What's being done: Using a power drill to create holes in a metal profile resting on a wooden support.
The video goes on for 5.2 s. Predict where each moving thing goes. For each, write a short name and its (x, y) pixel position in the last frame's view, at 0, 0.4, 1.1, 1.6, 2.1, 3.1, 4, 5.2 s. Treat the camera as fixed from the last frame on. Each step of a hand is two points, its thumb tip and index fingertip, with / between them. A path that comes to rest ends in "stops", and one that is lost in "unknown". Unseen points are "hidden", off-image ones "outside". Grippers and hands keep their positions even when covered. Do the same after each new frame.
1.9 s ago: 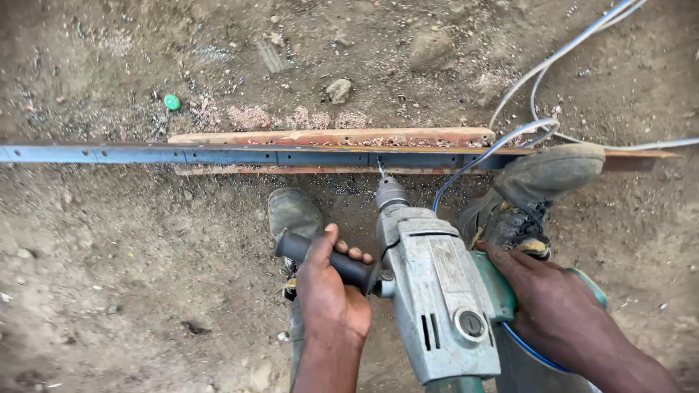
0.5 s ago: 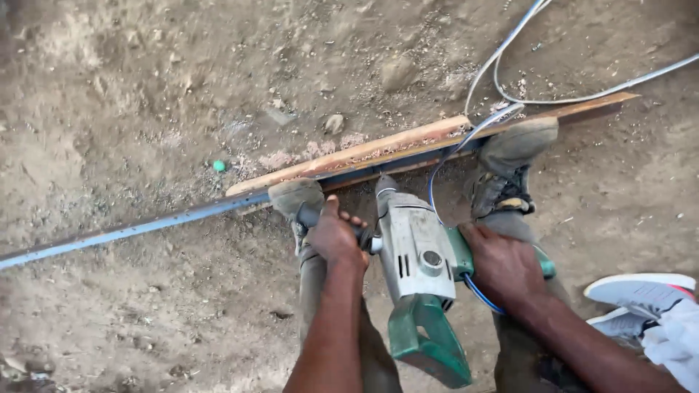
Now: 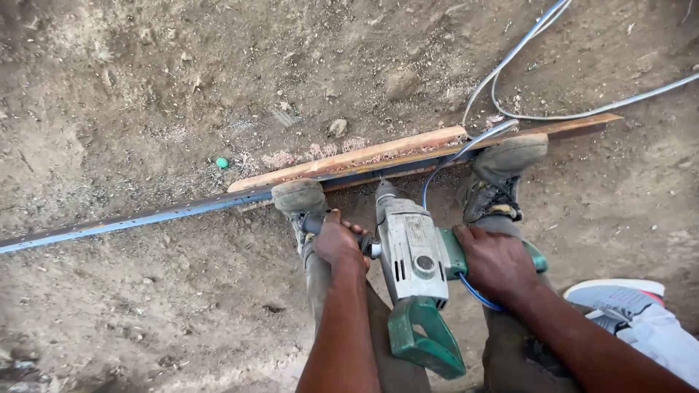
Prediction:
grey and green corded power drill: (415, 257) (412, 252) (415, 253) (414, 254) (413, 255) (406, 250) (404, 268) (393, 273)
left hand: (333, 211)/(345, 221) (333, 209)/(344, 221) (336, 212)/(344, 221) (334, 216)/(344, 226) (341, 218)/(348, 226) (333, 217)/(343, 226) (334, 228)/(334, 232) (324, 237)/(328, 245)
right hand: (465, 253)/(459, 235) (466, 255)/(462, 237) (466, 255)/(463, 237) (472, 251)/(466, 235) (474, 250)/(472, 239) (470, 244)/(468, 236) (465, 278)/(458, 256) (458, 267)/(443, 239)

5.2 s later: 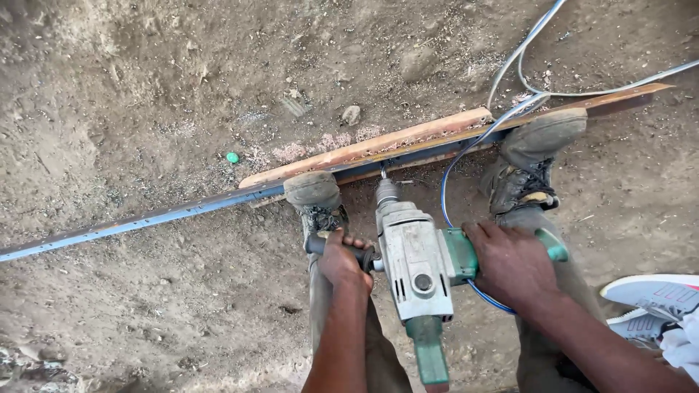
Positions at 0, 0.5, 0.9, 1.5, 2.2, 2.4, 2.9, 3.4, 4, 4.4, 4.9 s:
grey and green corded power drill: (415, 269) (407, 253) (404, 242) (405, 240) (409, 239) (411, 254) (388, 306) (353, 269) (354, 275) (346, 272) (338, 270)
left hand: (340, 232)/(344, 239) (337, 217)/(338, 220) (337, 213)/(339, 206) (335, 212)/(331, 219) (341, 225)/(342, 225) (342, 220)/(338, 226) (312, 272)/(305, 281) (279, 240)/(282, 248) (279, 241)/(273, 244) (274, 243)/(270, 244) (269, 240)/(272, 248)
right hand: (487, 261)/(469, 231) (477, 256)/(471, 236) (483, 244)/(475, 227) (471, 243)/(468, 231) (477, 227)/(468, 215) (473, 260)/(468, 243) (454, 309)/(435, 276) (416, 273)/(401, 249) (414, 272)/(401, 244) (409, 269)/(399, 249) (402, 260)/(395, 241)

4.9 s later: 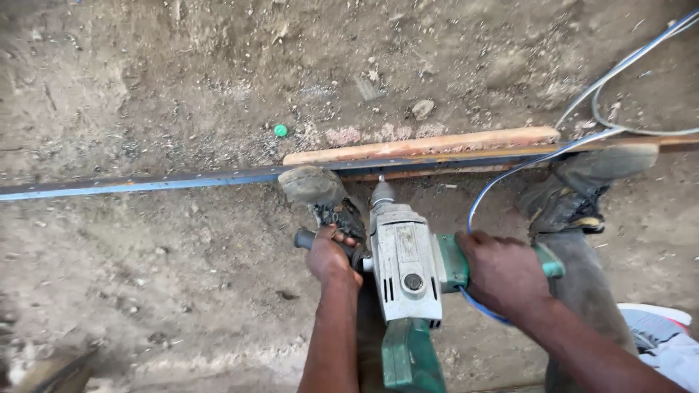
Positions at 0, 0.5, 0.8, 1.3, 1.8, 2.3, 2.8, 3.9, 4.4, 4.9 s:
grey and green corded power drill: (406, 270) (406, 258) (413, 259) (408, 256) (402, 239) (405, 270) (384, 272) (386, 265) (389, 261) (383, 258)
left hand: (329, 228)/(334, 238) (325, 226)/(339, 234) (334, 228)/(338, 224) (333, 226)/(332, 230) (336, 222)/(345, 228) (333, 235)/(329, 242) (312, 232)/(304, 234) (314, 234)/(310, 237) (312, 233)/(307, 234) (314, 230)/(309, 231)
right hand: (476, 268)/(469, 248) (476, 256)/(472, 246) (472, 259)/(471, 246) (473, 260)/(465, 246) (476, 219)/(477, 229) (474, 278)/(464, 259) (451, 281)/(436, 254) (454, 261)/(447, 251) (453, 262)/(450, 254) (450, 262)/(447, 259)

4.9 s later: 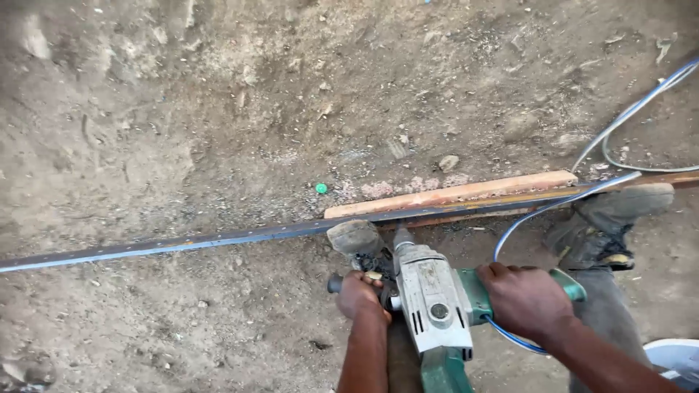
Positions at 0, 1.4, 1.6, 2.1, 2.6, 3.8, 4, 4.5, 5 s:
grey and green corded power drill: (430, 299) outside outside outside (462, 378) (365, 321) (355, 327) (355, 314) (362, 308)
left hand: (365, 275)/(360, 277) (339, 356)/(334, 363) (337, 361)/(335, 367) (409, 379)/outside (375, 327)/(369, 340) (295, 280)/(296, 289) (291, 281)/(299, 289) (294, 277)/(297, 286) (296, 279)/(303, 285)
right hand: (493, 301)/(490, 298) outside/(504, 389) outside/(489, 370) outside/(558, 380) (533, 390)/(508, 353) (423, 332)/(411, 304) (415, 329)/(410, 317) (418, 321)/(412, 297) (424, 316)/(417, 295)

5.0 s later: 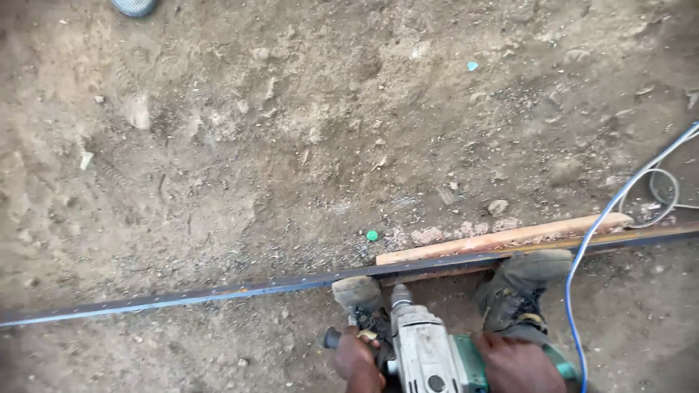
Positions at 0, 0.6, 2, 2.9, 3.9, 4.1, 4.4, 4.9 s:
grey and green corded power drill: (426, 357) (422, 355) (416, 372) (402, 352) (399, 337) (397, 330) (406, 339) (403, 361)
left hand: (357, 326)/(365, 332) (352, 330)/(359, 333) (346, 328)/(343, 331) (337, 328)/(341, 332) (337, 327)/(345, 335) (339, 324)/(348, 330) (338, 324)/(348, 329) (335, 326)/(338, 325)
right hand: (493, 367)/(481, 343) (483, 358)/(471, 337) (474, 387)/(461, 362) (438, 389)/(445, 350) (434, 377)/(442, 334) (435, 375)/(444, 335) (440, 376)/(449, 339) (454, 376)/(451, 353)

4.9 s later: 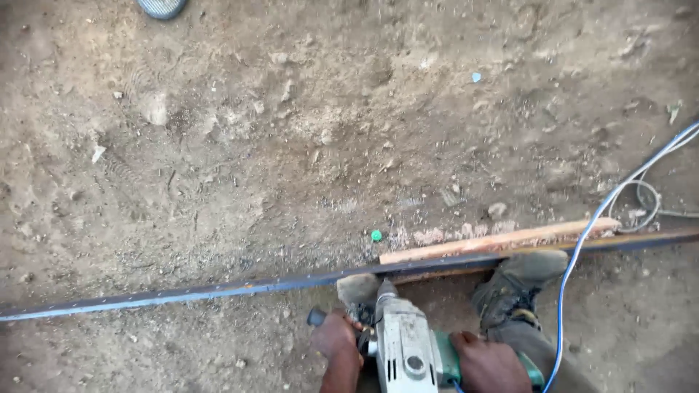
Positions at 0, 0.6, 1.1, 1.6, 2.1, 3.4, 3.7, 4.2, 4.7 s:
grey and green corded power drill: (407, 349) (405, 346) (405, 341) (417, 355) outside outside outside outside outside
left hand: (342, 315)/(345, 314) (337, 314)/(336, 314) (350, 315)/(349, 316) (346, 331)/(346, 338) (423, 392)/outside outside outside outside outside
right hand: (457, 364)/(453, 342) (466, 354)/(459, 345) (462, 329)/(458, 322) (458, 349)/(453, 329) outside/(562, 386) outside outside outside (694, 361)/(666, 347)

